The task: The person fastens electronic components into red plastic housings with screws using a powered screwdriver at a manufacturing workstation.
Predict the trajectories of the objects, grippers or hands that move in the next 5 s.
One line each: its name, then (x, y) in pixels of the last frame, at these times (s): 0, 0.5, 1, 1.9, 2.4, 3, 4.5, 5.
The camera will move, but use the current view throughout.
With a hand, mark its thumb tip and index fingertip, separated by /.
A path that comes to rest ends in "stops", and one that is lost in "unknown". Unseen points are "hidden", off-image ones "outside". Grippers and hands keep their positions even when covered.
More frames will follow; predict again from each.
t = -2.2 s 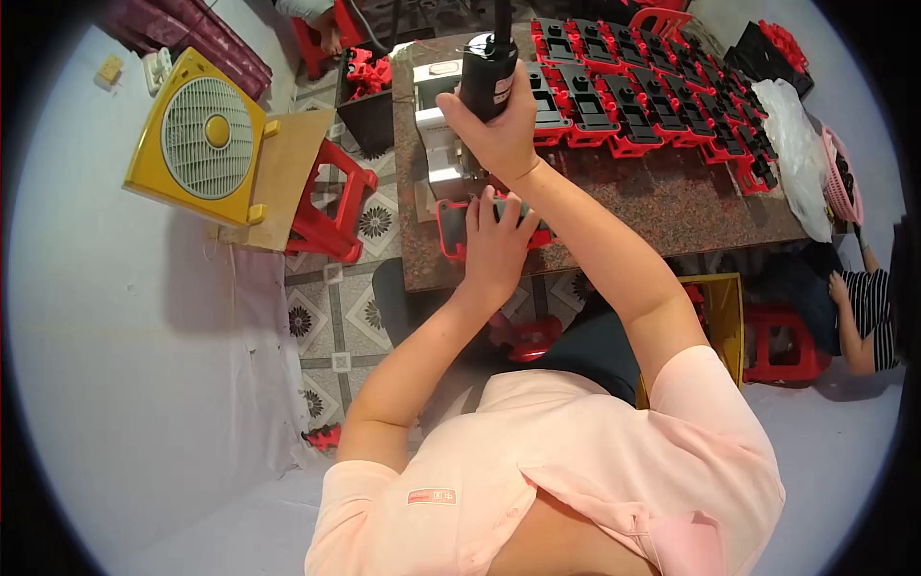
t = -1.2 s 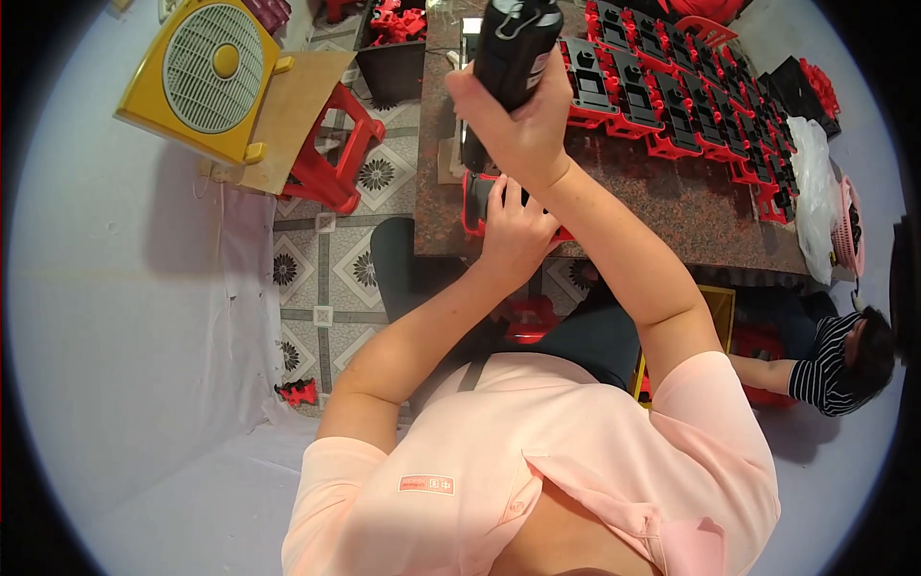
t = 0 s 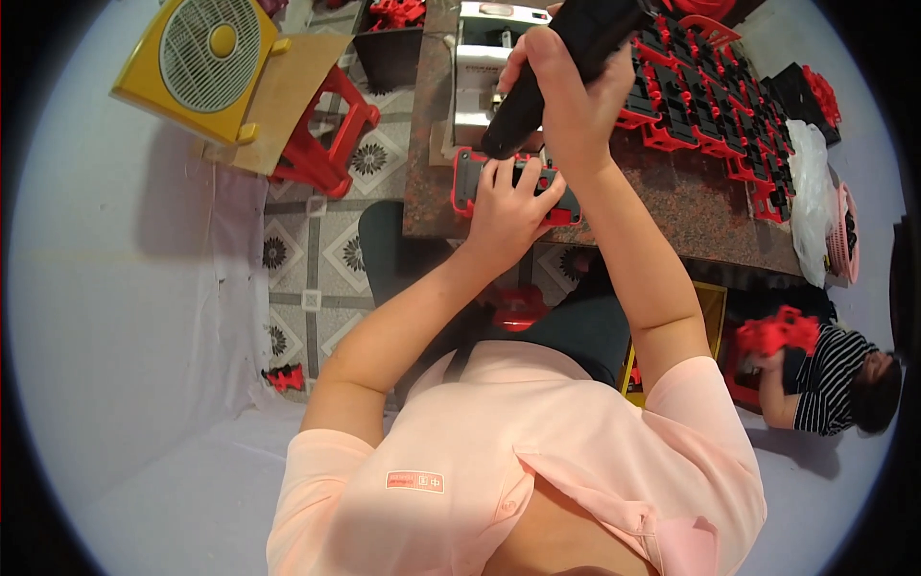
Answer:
black electric screwdriver: (561, 65) (520, 101) (566, 63) (622, 83) (590, 76) (539, 43) (795, 295) (768, 383)
red and black plastic housing: (515, 189) (501, 190) (517, 189) (491, 193) (476, 195) (477, 194) (597, 246) hidden
left hand: (549, 212)/(559, 173) (567, 192)/(559, 163) (544, 220)/(564, 178) unknown
right hand: (509, 35)/(547, 24) (445, 120)/(478, 64) (509, 36)/(539, 16) (592, 49)/(612, 64) (523, 78)/(562, 40) (501, 17)/(532, 13) (775, 280)/(803, 273) (768, 366)/(779, 375)

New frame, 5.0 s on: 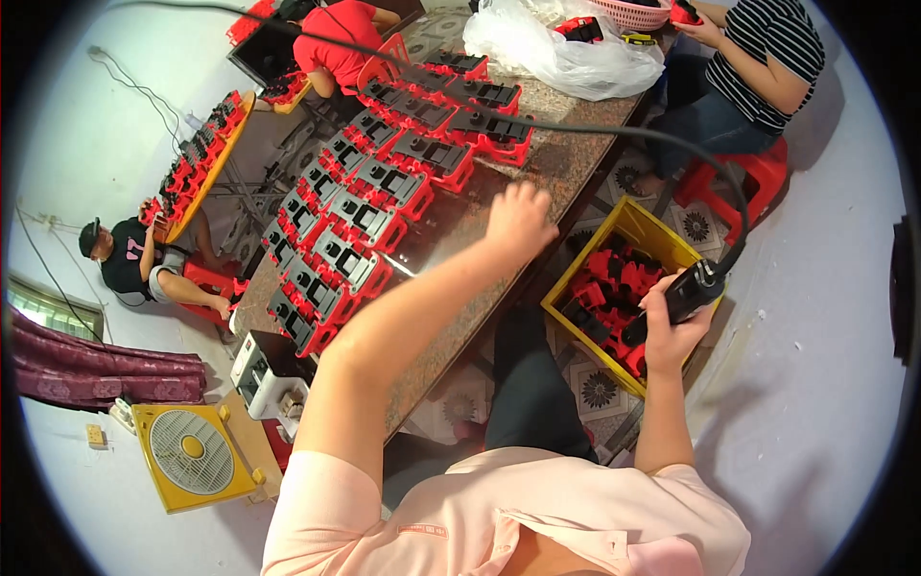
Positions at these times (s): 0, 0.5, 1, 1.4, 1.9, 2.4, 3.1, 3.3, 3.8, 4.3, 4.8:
black electric screwdriver: (676, 300) (640, 253) (456, 304) (447, 366) (391, 391) (364, 390) (221, 413) (213, 420) (222, 409) (235, 402) (231, 452)
red and black plastic housing: (491, 134) (529, 176) (373, 438) (330, 433) (319, 435) (317, 443) (326, 446) stops
left hand: (554, 230)/(543, 199) (536, 224)/(526, 197) (349, 458)/(354, 448) (325, 449)/(322, 434) (360, 426)/(328, 403) (357, 431)/(328, 410) (368, 421)/(327, 407) (370, 426)/(334, 409) (370, 425)/(336, 407) (359, 427)/(336, 409) (366, 420)/(343, 404)
right hand: (654, 289)/(682, 270) (618, 248)/(640, 222) (433, 308)/(444, 267) (422, 369)/(430, 323) (375, 404)/(370, 364) (349, 401)/(347, 355) (229, 442)/(211, 408) (216, 447)/(205, 417) (216, 423)/(202, 401) (224, 414)/(224, 397) (225, 464)/(213, 443)

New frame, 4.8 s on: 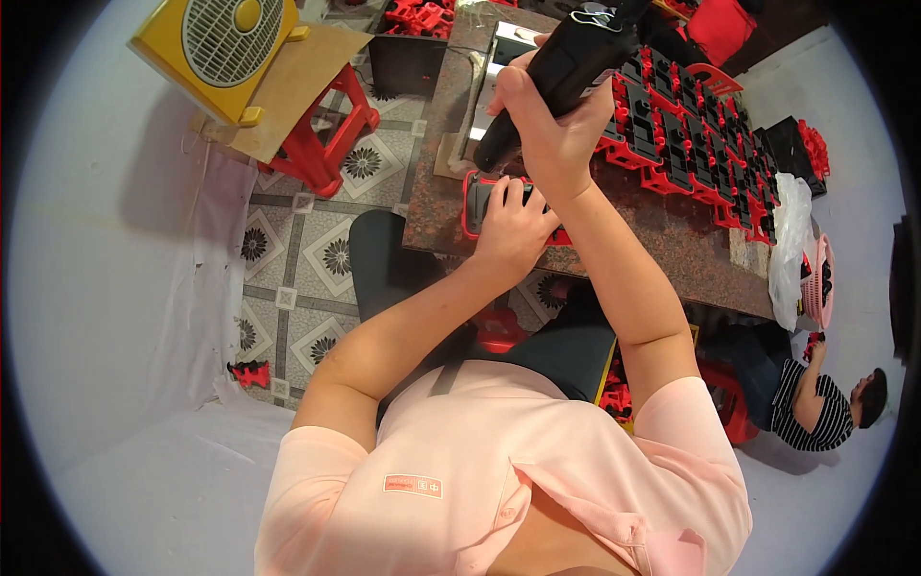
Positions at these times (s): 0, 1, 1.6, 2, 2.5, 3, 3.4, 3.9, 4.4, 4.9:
black electric screwdriver: (554, 84) (596, 84) (602, 123) (557, 141) (556, 112) (582, 71) (671, 112) (679, 140) (659, 111) (577, 77)
red and black plastic housing: (518, 210) (522, 211) (518, 206) (513, 208) (516, 208) (524, 210) (515, 209) (522, 210) (521, 208) (489, 218)
left hand: (540, 228)/(562, 199) (538, 227)/(564, 200) (546, 230)/(570, 194) (557, 227)/(560, 184) (551, 227)/(558, 195) (539, 233)/(565, 199) (533, 234)/(559, 196) (537, 235)/(565, 198) (537, 233)/(564, 196) (508, 244)/(531, 202)
right hand: (501, 67)/(537, 39) (558, 59)/(592, 50) (571, 110)/(581, 64) (497, 155)/(523, 96) (517, 100)/(535, 64) (532, 51)/(570, 44) (641, 81)/(667, 69) (652, 110)/(674, 99) (624, 84)/(647, 72) (539, 51)/(576, 47)

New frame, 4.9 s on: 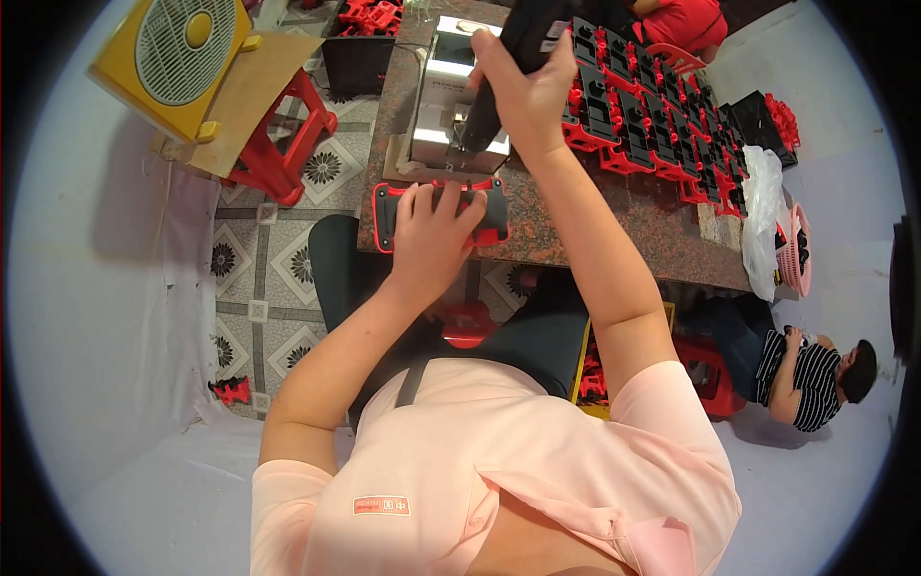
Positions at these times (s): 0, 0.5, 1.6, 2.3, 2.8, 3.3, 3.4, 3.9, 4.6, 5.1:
black electric screwdriver: (515, 60) (623, 156) (573, 121) (768, 383) (740, 323) (673, 157) (613, 109) (517, 54) (483, 65) (540, 67)
red and black plastic housing: (440, 215) (439, 201) (431, 198) hidden hidden hidden hidden hidden hidden hidden
red and black plastic housing: hidden hidden hidden (557, 92) (549, 185) (485, 199) (482, 200) (476, 204) (470, 203) (479, 201)
left hand: (463, 239)/(482, 195) (460, 221)/(478, 179) (457, 220)/(475, 176) (618, 186)/(637, 165) (544, 238)/(556, 216) (444, 243)/(480, 202) (474, 239)/(504, 188) (495, 233)/(519, 196) stops
right hand: (472, 38)/(513, 30) (592, 141)/(615, 101) (493, 148)/(543, 97) (782, 378)/(799, 368) (736, 305)/(764, 297) (637, 127)/(676, 107) (567, 84)/(613, 63) (470, 35)/(507, 31) (429, 55)/(467, 40) (496, 44)/(531, 30)

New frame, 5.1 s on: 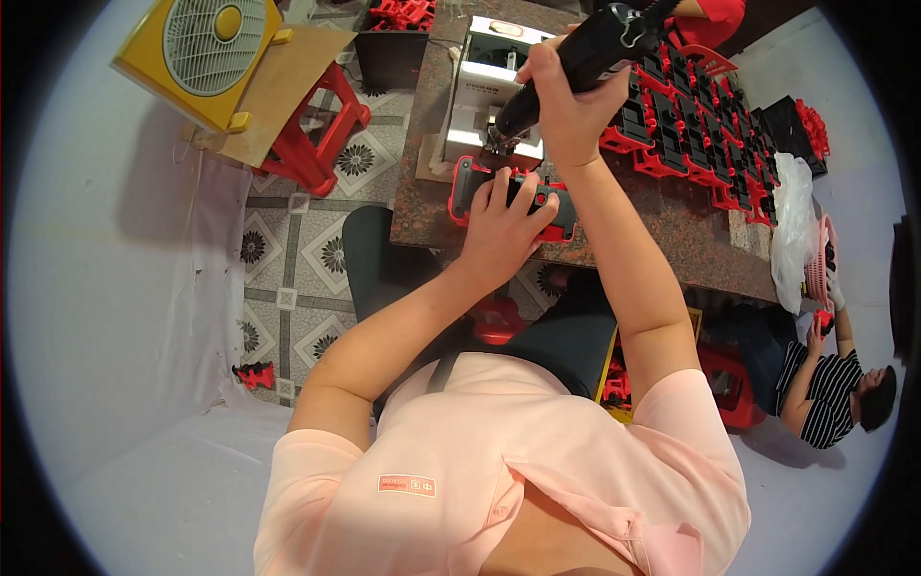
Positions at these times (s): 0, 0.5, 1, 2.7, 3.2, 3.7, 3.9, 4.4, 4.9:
black electric screwdriver: (573, 69) (567, 79) (522, 129) (662, 129) (654, 129) (593, 75) (548, 64) (642, 143) (628, 163)
red and black plastic housing: (512, 200) (508, 209) (500, 211) (497, 210) (495, 206) (497, 207) (488, 213) (465, 209) (470, 205)
left hand: (533, 233)/(552, 198) (532, 244)/(552, 212) (547, 234)/(551, 203) (515, 240)/(536, 203) (513, 239)/(533, 203) (513, 241)/(535, 202) (506, 247)/(529, 208) (486, 237)/(504, 199) (492, 232)/(508, 193)
right hand: (530, 45)/(564, 32) (524, 44)/(546, 36) (452, 137)/(479, 85) (626, 98)/(651, 87) (621, 103)/(644, 90) (522, 68)/(558, 42) (486, 60)/(531, 35) (593, 122)/(616, 86) (570, 161)/(601, 117)

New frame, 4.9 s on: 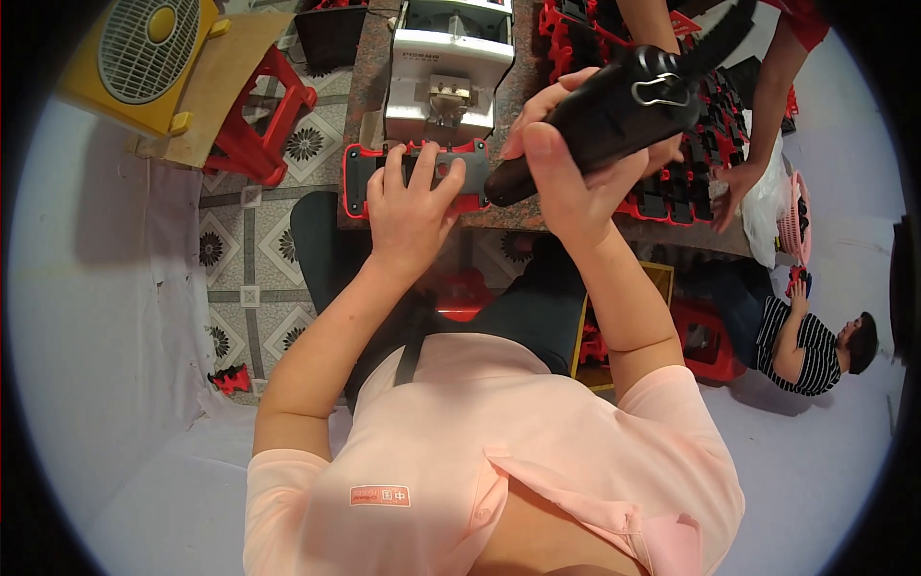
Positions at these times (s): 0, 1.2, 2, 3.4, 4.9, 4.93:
black electric screwdriver: (597, 122) (772, 441) (735, 313) (714, 302) (532, 36) (533, 34)
red and black plastic housing: (417, 180) (663, 325) hidden hidden hidden hidden
red and black plastic housing: hidden (635, 90) (635, 90) (585, 172) (458, 169) (459, 169)
left hand: (445, 207)/(460, 163) (646, 314)/(681, 292) (514, 166)/(490, 157) (544, 218)/(583, 194) (466, 198)/(503, 157) (466, 199)/(504, 157)
right hand: (527, 123)/(563, 71) (781, 431)/(795, 427) (721, 287)/(749, 282) (701, 279)/(733, 270) (472, 20)/outside (472, 19)/outside

